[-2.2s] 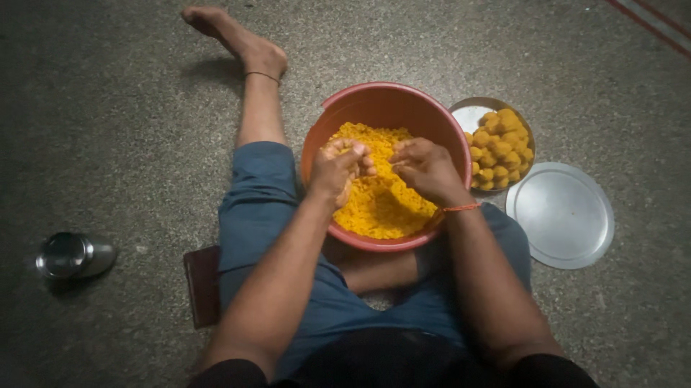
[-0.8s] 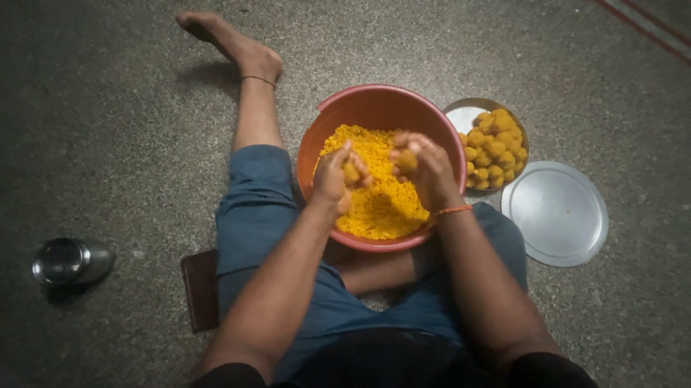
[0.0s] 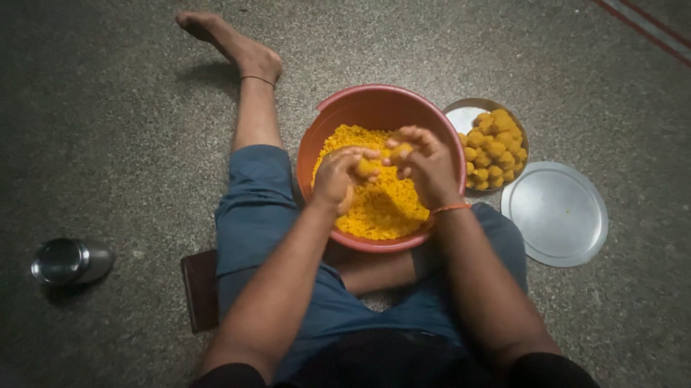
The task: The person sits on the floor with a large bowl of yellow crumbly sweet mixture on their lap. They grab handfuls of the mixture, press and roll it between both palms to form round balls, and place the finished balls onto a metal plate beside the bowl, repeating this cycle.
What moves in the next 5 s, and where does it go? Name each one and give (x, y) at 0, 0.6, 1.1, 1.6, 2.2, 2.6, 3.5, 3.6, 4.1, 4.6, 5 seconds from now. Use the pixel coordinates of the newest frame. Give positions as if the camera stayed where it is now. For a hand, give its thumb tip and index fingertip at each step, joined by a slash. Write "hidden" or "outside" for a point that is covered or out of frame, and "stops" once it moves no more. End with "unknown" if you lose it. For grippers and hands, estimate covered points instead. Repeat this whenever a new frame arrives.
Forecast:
yellow sweet ball: (365, 167) (355, 174) (350, 177) (326, 178) (349, 173) (455, 120) hidden hidden hidden hidden hidden
yellow sweet ball: (402, 153) (403, 167) (422, 166) (419, 170) (386, 183) hidden hidden hidden hidden hidden hidden
large red plastic bowl: (381, 167) (381, 167) (381, 167) (381, 167) (381, 167) (381, 167) (381, 167) (381, 167) (359, 161) (362, 167) (352, 174)
left hand: (358, 151)/(367, 153) (359, 143)/(364, 162) (370, 156)/(358, 174) (330, 144)/(330, 158) (323, 149)/(348, 147) (315, 143)/(331, 138) (332, 151)/(365, 155) (325, 145)/(352, 146) (306, 121)/(312, 123) (309, 119)/(313, 125) (297, 121)/(303, 123)
right hand: (408, 146)/(403, 137) (406, 145)/(400, 151) (422, 133)/(416, 162) (417, 137)/(406, 153) (376, 160)/(370, 166) (443, 136)/(449, 114) (383, 184)/(378, 175) (351, 179)/(356, 166) (317, 195)/(320, 166) (368, 233)/(356, 210) (348, 238)/(335, 222)

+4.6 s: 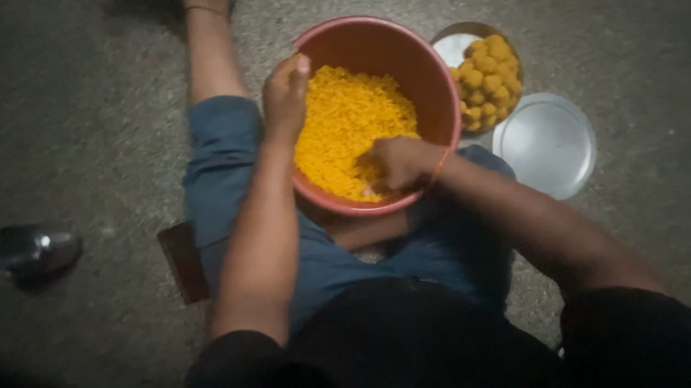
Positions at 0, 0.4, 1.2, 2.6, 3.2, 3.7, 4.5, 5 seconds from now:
yellow sweet ball: hidden (348, 175) (368, 112) (393, 90) (358, 113) (367, 112) (370, 113) (370, 92)
large red plastic bowl: (367, 115) (355, 123) (355, 112) stops
left hand: (305, 63)/(307, 68) (290, 65)/(295, 67) (380, 114)/(377, 108) (370, 122)/(340, 64) (346, 99)/(342, 69) (373, 109)/(358, 57) (369, 115)/(353, 66) (313, 73)/(321, 71)
right hand: (377, 186)/(361, 163) (357, 193)/(340, 177) (374, 103)/(357, 99) (370, 85)/(365, 88) (364, 85)/(346, 82) (377, 84)/(352, 85) (374, 81)/(353, 85) (349, 95)/(351, 64)

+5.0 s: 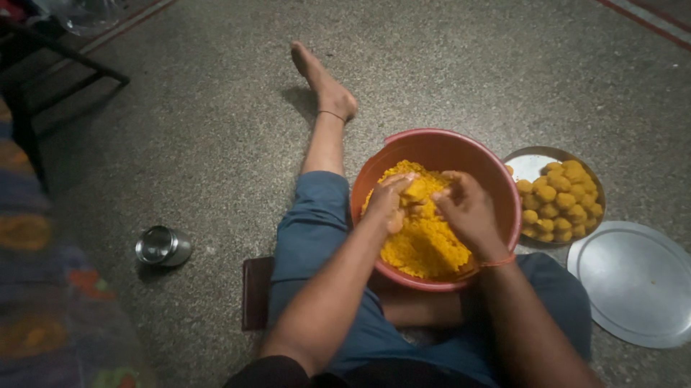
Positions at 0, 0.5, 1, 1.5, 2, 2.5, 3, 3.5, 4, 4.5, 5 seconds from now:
yellow sweet ball: (413, 189) (413, 205) (406, 202) (406, 195) (410, 200) (412, 199) (401, 178) (401, 195) (411, 180) (398, 193) (429, 192)
yellow sweet ball: (453, 195) (460, 197) (466, 199) (473, 201) (450, 208) (433, 211) (471, 184) (485, 201) (469, 197) (486, 201) (470, 181)
left hand: (408, 174)/(415, 173) (429, 185)/(441, 197) (410, 168)/(422, 195) (428, 173)/(417, 198) (426, 178)/(430, 197) (425, 167)/(428, 193) (400, 160)/(409, 162) (418, 169)/(412, 187) (417, 173)/(421, 165) (415, 166)/(409, 184) (418, 171)/(430, 171)
right hand: (435, 194)/(441, 173) (471, 199)/(436, 161) (413, 222)/(416, 195) (453, 181)/(460, 203) (422, 222)/(429, 195) (429, 215)/(430, 199) (481, 172)/(464, 174) (464, 178)/(468, 199) (451, 202)/(453, 196) (467, 180)/(468, 202) (474, 181)/(471, 174)

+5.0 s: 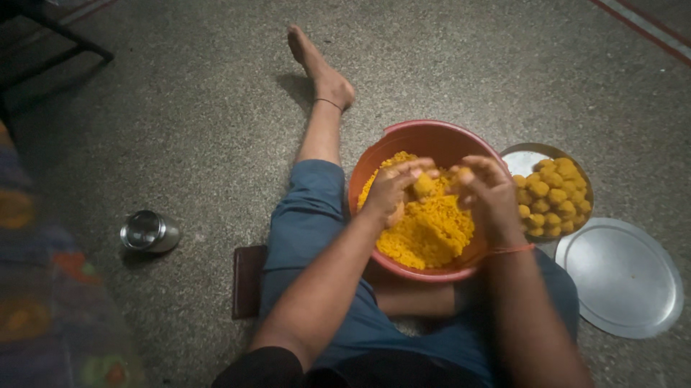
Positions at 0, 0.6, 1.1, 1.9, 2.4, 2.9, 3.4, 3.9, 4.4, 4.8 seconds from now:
yellow sweet ball: (422, 185) (394, 185) (409, 191) (408, 178) (398, 183) (424, 180) (404, 184) (415, 175) (403, 180) (404, 180)
yellow sweet ball: (462, 177) (468, 195) (440, 204) (467, 187) (485, 189) (463, 175) (482, 192) (452, 190) (470, 186) (484, 188)
left hand: (413, 165)/(425, 166) (409, 159)/(403, 183) (425, 169)/(428, 177) (416, 164)/(423, 162) (413, 154)/(408, 177) (416, 160)/(425, 164) (416, 155)/(411, 182) (431, 171)/(429, 165) (428, 171)/(421, 178) (423, 154)/(412, 180)
right hand: (466, 176)/(464, 170) (454, 183)/(453, 193) (415, 202)/(423, 190) (447, 188)/(447, 178) (490, 159)/(479, 174) (470, 172)/(471, 166) (471, 175)/(470, 191) (437, 199)/(438, 183) (447, 184)/(451, 174) (470, 168)/(467, 187)

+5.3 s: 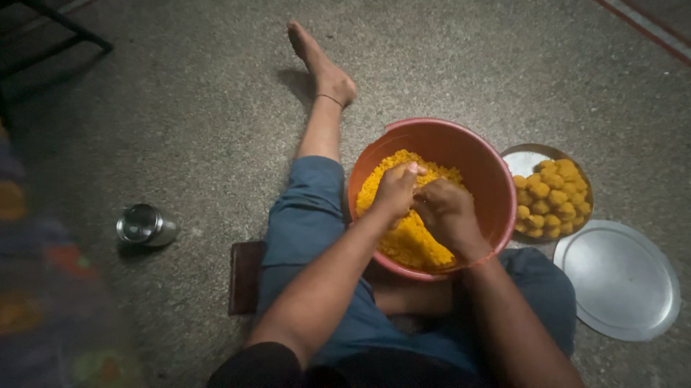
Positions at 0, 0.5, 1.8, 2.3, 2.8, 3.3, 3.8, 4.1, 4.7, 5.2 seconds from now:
yellow sweet ball: (402, 188) (410, 184) (417, 198) (405, 182) (402, 186) (411, 180) (406, 191) (407, 179) (420, 178) (407, 184)
yellow sweet ball: (434, 205) (458, 193) (456, 214) (469, 187) (467, 197) (472, 181) (452, 189) (471, 191) (475, 175) (450, 183)
left hand: (414, 166)/(423, 172) (411, 163)/(422, 170) (446, 194)/(450, 196) (424, 183)/(429, 177) (423, 158)/(411, 183) (418, 162)/(422, 165) (424, 166)/(422, 180) (415, 155)/(416, 167) (419, 161)/(423, 163) (414, 161)/(417, 171)
right hand: (413, 205)/(416, 197) (442, 192)/(441, 177) (456, 215)/(437, 156) (455, 180)/(461, 151) (470, 167)/(458, 190) (482, 164)/(470, 169) (465, 174)/(458, 177) (487, 159)/(472, 173) (488, 162)/(474, 161) (464, 172)/(459, 168)

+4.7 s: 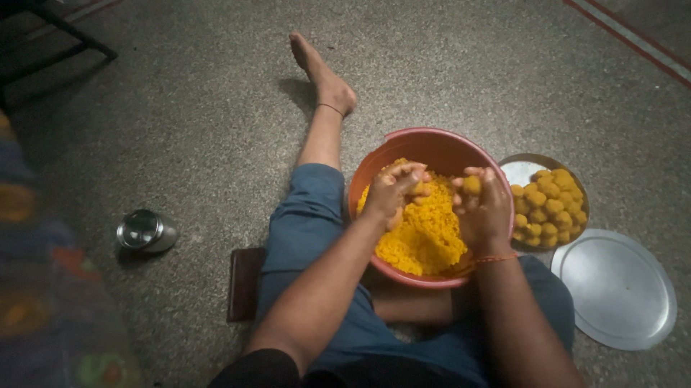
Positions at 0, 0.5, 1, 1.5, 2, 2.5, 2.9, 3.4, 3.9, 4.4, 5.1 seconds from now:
yellow sweet ball: (417, 188) (405, 193) (393, 198) (456, 183) (526, 166) stops
yellow sweet ball: (471, 185) (446, 193) (425, 220) (474, 197) (515, 179) stops
large red plastic bowl: (431, 207) (431, 207) (431, 207) (431, 207) (431, 207) (431, 207) (414, 201) (419, 197) (418, 205) stops
handful of yellow mixture: hidden hidden hidden hidden hidden hidden hidden hidden (408, 248) (420, 209) (434, 219)
left hand: (415, 171)/(420, 174) (411, 171)/(414, 181) (401, 177)/(413, 179) (387, 167)/(397, 168) (382, 162)/(390, 164) (393, 170)/(424, 177) (384, 154)/(390, 151) (387, 151)/(387, 157) (387, 152)/(387, 163) (435, 209)/(429, 179) (452, 202)/(443, 208)
right hand: (483, 173)/(469, 172) (460, 183)/(455, 178) (431, 199)/(424, 196) (514, 153)/(512, 133) (532, 159)/(530, 148) (408, 198)/(408, 192) (365, 225)/(362, 192) (407, 224)/(410, 205) (412, 263)/(402, 241) (436, 186)/(418, 177) (456, 205)/(431, 205)

